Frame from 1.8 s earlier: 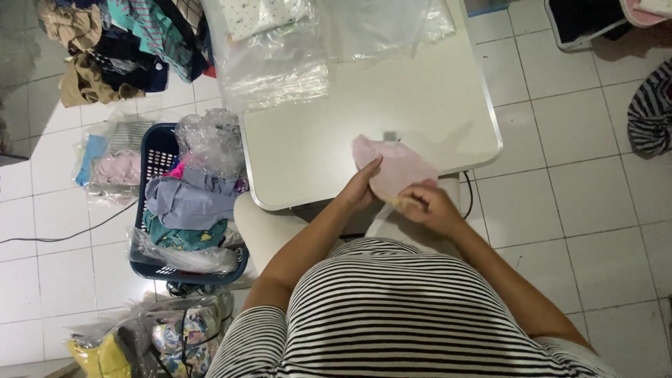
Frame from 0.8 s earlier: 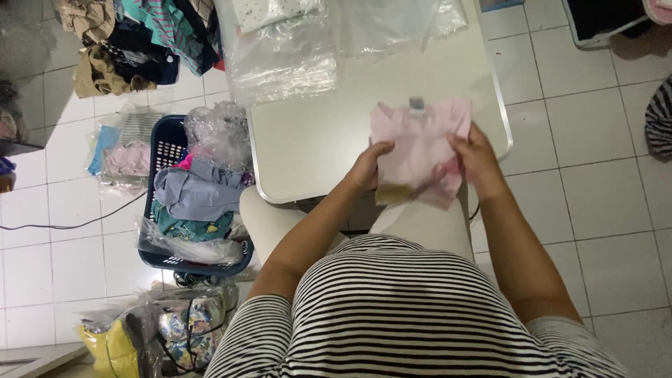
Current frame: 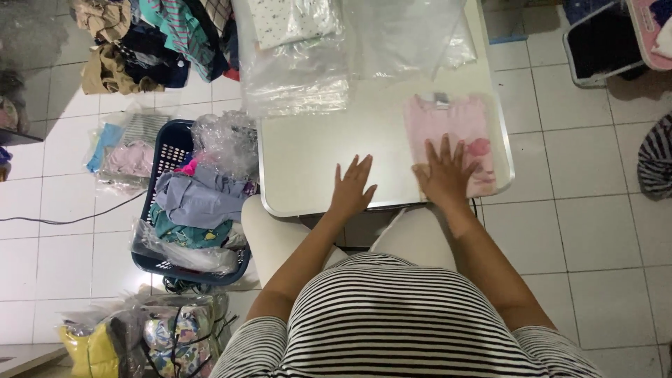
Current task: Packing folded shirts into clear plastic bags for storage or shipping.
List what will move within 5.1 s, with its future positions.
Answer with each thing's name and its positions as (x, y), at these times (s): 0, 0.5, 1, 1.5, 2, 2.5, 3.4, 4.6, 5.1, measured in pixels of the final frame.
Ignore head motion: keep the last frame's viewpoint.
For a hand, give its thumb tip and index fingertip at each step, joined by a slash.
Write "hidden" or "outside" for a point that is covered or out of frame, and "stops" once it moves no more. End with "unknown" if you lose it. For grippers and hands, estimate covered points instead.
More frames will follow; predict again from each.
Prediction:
clear plastic bag: (404, 34) (404, 34) (404, 34) (404, 34) (404, 34) (404, 34) (406, 35) (380, 129) (353, 154)
left hand: (374, 186)/(370, 156) (363, 185)/(358, 163) (361, 187)/(357, 167) (362, 186)/(358, 168) (362, 187)/(358, 168) (362, 187)/(358, 169) (363, 190)/(360, 171) (343, 174)/(340, 162) (356, 206)/(351, 203)
right hand: (416, 168)/(427, 143) (440, 121)/(451, 109) (442, 96)/(440, 84) (439, 92)/(440, 82) (459, 79)/(461, 68) (466, 107)/(470, 99) (418, 74)/(440, 57) (426, 220)/(424, 159) (375, 215)/(382, 190)

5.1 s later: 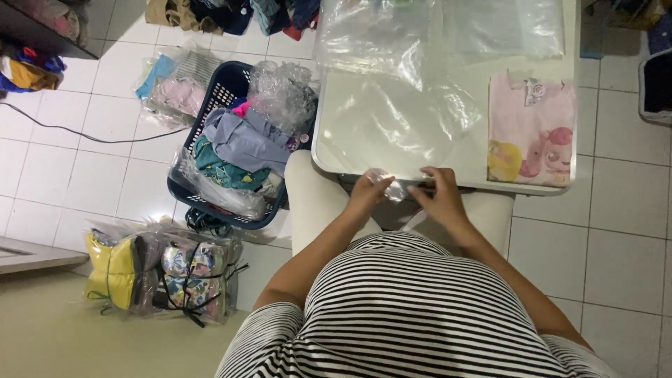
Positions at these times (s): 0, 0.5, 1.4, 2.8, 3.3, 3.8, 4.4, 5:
clear plastic bag: (399, 128) (405, 127) (390, 136) (388, 116) (393, 113) (393, 106) (396, 98) (386, 99)
left hand: (392, 179)/(387, 176) (372, 169)/(377, 169) (366, 170)/(368, 172) (354, 132)/(365, 127) (412, 174)/(415, 148) (389, 160)/(397, 146) (384, 153)/(388, 139) (359, 132)/(357, 129)
right hand: (409, 192)/(421, 170) (421, 186)/(418, 181) (458, 173)/(449, 168) (416, 146)/(415, 146) (409, 154)/(410, 155) (399, 150)/(402, 155) (419, 141)/(416, 151) (428, 138)/(424, 146)

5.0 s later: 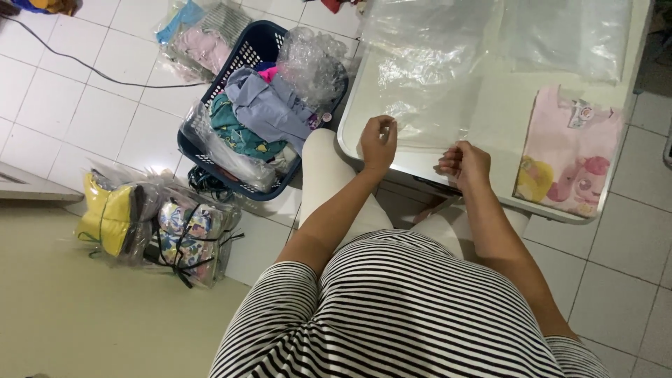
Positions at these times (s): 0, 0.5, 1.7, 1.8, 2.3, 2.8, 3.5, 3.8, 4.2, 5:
folded pink cartoon shirt: (568, 153) (568, 153) (568, 153) (568, 153) (572, 148) (542, 187) (511, 209) (518, 209) (512, 202) (499, 199)
clear plastic bag: (428, 94) (437, 94) (443, 92) (443, 91) (440, 90) stops
left hand: (393, 124)/(392, 120) (397, 146)/(406, 134) (411, 148)/(407, 138) (409, 146)/(407, 138) stops
right hand: (459, 142)/(454, 149) (482, 141)/(504, 141) (503, 201)/(511, 179) (510, 198)/(512, 180) (521, 184)/(520, 182) (512, 231)/(507, 227) (520, 209)/(548, 206) (523, 216)/(526, 205) (467, 209)/(502, 201) (465, 216)/(487, 206)

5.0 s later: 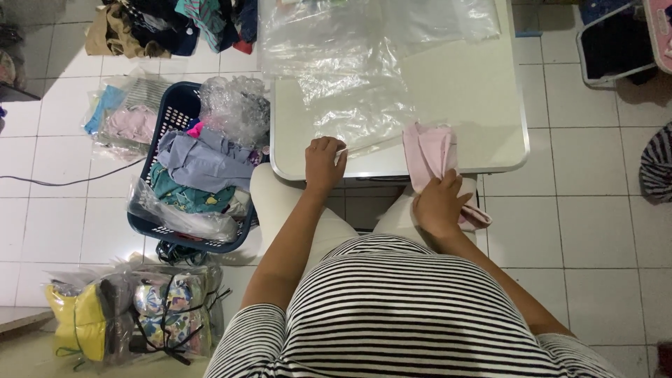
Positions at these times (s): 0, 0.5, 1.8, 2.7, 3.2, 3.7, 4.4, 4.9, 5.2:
folded pink cartoon shirt: (437, 174) (449, 169) (418, 176) (391, 117) (398, 128) (395, 128) (394, 129) (395, 122) (397, 117)
clear plastic bag: (355, 98) (360, 99) (373, 120) (403, 131) (408, 135) (406, 137) (403, 138) (405, 135) (406, 132)
left hand: (345, 152)/(344, 148) (357, 155)/(364, 149) (388, 150)/(388, 143) (406, 180)/(411, 175) (405, 186)/(407, 183) (405, 190)/(409, 185) (405, 193)/(408, 189) stops
right hand: (420, 199)/(437, 184) (462, 177)/(459, 185) (425, 193)/(430, 198) (387, 128)/(393, 129) (420, 128)/(430, 118) (393, 121)/(392, 113) (396, 110)/(412, 90) (380, 139)/(393, 109) (382, 134)/(395, 104)

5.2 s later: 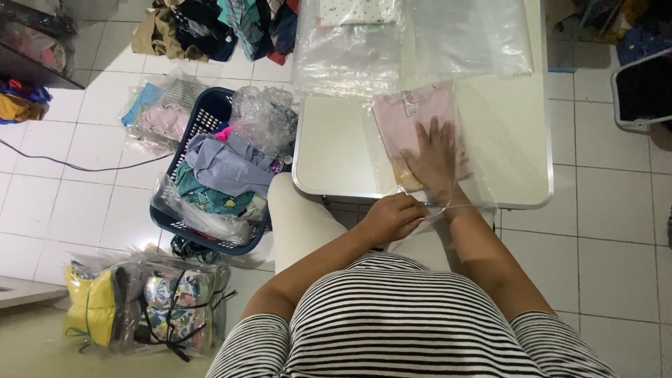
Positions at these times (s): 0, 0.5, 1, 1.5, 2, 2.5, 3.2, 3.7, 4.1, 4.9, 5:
folded pink cartoon shirt: (419, 136) (424, 139) (427, 135) (414, 146) (429, 148) (429, 148) (436, 143) (435, 130) (434, 106) (429, 108) (429, 108)
clear plastic bag: (427, 152) (431, 154) (430, 150) (417, 159) (432, 163) (432, 163) (437, 157) (436, 144) (435, 124) stops
left hand: (422, 216)/(424, 213) (421, 222)/(418, 214) (402, 160)/(401, 148) (411, 143)/(399, 117) (389, 143)/(371, 121) (421, 203)/(422, 172) (399, 168)/(375, 147) (398, 140)/(398, 120) (419, 160)/(420, 131) (390, 191)/(393, 180) (390, 193)/(390, 182)
right hand: (403, 152)/(418, 123) (412, 194)/(409, 174) (480, 180)/(482, 186) (414, 137)/(425, 115) (443, 140)/(464, 120) (424, 182)/(428, 154) (484, 146)/(499, 145) (479, 136)/(475, 128) (437, 141)/(443, 121) (458, 187)/(463, 167) (459, 188)/(462, 172)

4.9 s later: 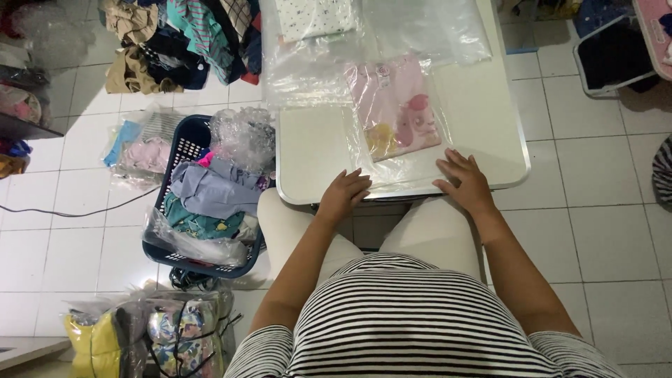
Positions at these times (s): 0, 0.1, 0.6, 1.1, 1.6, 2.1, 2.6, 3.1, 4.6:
left hand: (370, 195)/(370, 184) (369, 197)/(368, 187) (375, 193)/(374, 173) (366, 181)/(367, 177) (358, 175)/(360, 174) (363, 182)/(363, 178) (362, 182)/(362, 180) (363, 183)/(362, 181) (360, 179)/(359, 176)
right hand: (433, 182)/(436, 161) (435, 182)/(435, 166) (440, 149)/(443, 148) (373, 176)/(374, 162) (379, 169)/(375, 167) (374, 176)/(373, 174) stops

